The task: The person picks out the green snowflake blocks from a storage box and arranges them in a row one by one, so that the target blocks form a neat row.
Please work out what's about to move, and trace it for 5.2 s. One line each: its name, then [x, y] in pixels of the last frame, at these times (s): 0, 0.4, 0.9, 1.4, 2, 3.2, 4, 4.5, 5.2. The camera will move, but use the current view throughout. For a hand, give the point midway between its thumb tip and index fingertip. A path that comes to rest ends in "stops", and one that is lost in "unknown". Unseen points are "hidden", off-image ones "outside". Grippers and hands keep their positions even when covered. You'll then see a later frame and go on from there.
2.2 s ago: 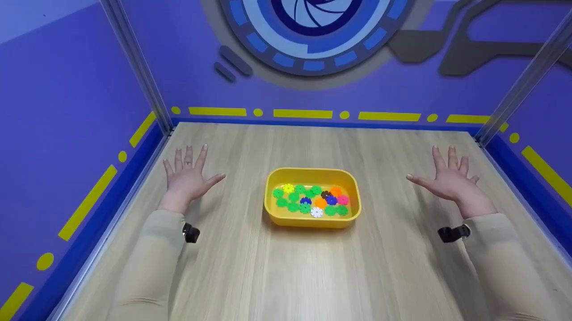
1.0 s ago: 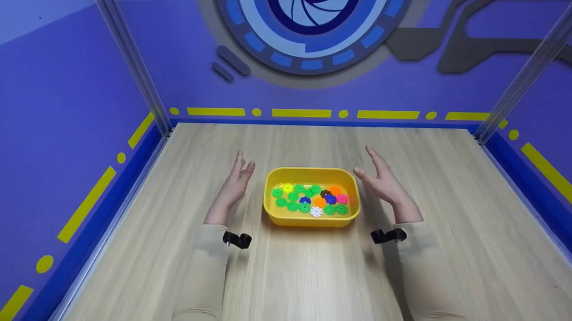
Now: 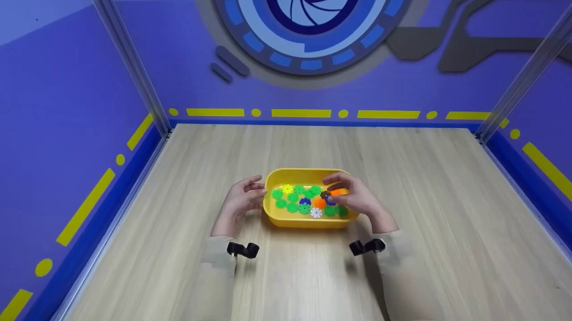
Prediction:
green snowflake block: [330, 211] [330, 211] [329, 210] [328, 210] [325, 210] [347, 187] [371, 185] [364, 191] [363, 193]
right hand: [329, 193] [326, 204] [329, 211] [330, 211] [329, 210] [353, 187] [378, 186] [370, 193] [372, 190]

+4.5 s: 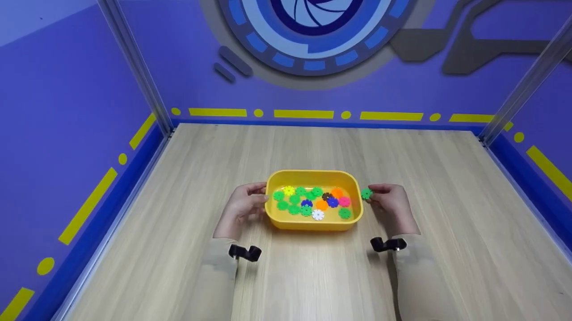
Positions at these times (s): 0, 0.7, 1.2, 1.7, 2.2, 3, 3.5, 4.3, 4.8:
green snowflake block: [345, 213] [345, 213] [345, 213] [345, 213] [345, 213] [345, 213] [345, 213] [342, 214] [339, 204]
right hand: [372, 195] [374, 192] [377, 191] [377, 185] [370, 181] [339, 199] [341, 209] [342, 210] [342, 205]

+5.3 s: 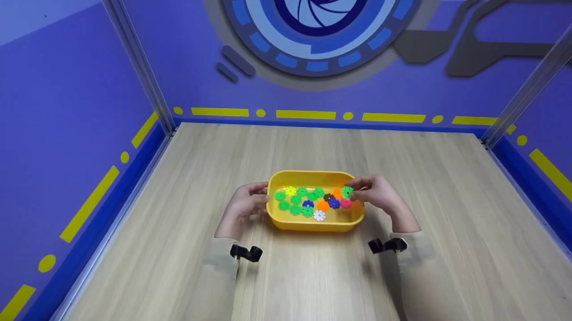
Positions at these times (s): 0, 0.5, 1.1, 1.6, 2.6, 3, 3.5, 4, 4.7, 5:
green snowflake block: [348, 193] [356, 187] [371, 183] [375, 188] [376, 195] stops
right hand: [351, 194] [359, 188] [376, 183] [381, 189] [382, 197] [384, 196] [388, 194] [388, 188] [372, 180] [361, 179]

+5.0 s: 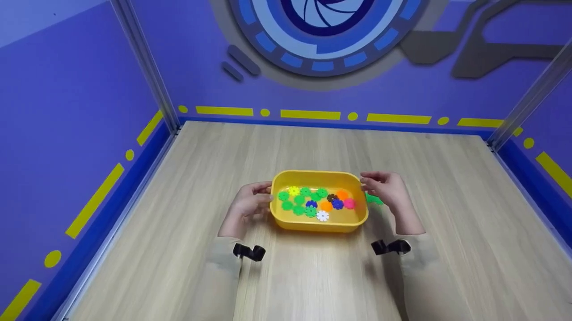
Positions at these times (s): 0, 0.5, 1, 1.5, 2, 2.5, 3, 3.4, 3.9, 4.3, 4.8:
green snowflake block: [322, 193] [322, 193] [322, 193] [322, 195] [323, 196] [321, 199] [324, 197] [330, 192] [342, 187] [355, 185] [369, 182]
right hand: [365, 180] [339, 181] [327, 189] [325, 198] [325, 201] [324, 203] [327, 200] [333, 195] [346, 190] [358, 186] [373, 184]

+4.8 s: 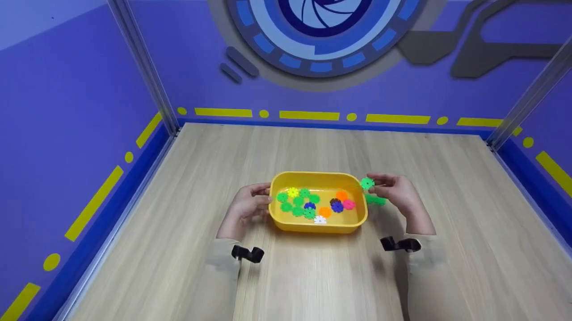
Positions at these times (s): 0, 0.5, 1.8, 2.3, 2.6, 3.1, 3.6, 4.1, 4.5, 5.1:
green snowflake block: [367, 183] [383, 185] [392, 200] stops
right hand: [372, 185] [387, 187] [397, 201] [400, 199] [402, 199] [402, 198] [401, 190] [389, 183] [373, 181] [341, 188]

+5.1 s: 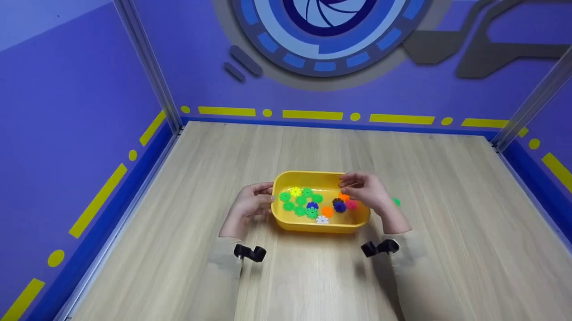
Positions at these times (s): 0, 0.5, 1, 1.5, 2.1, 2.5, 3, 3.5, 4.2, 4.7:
green snowflake block: [312, 213] [312, 213] [312, 213] [311, 213] [316, 211] [322, 208] [332, 201] [346, 193] [364, 188] [378, 185]
right hand: [344, 188] [322, 199] [313, 208] [314, 215] [319, 213] [326, 208] [336, 202] [351, 194] [369, 187] [383, 185]

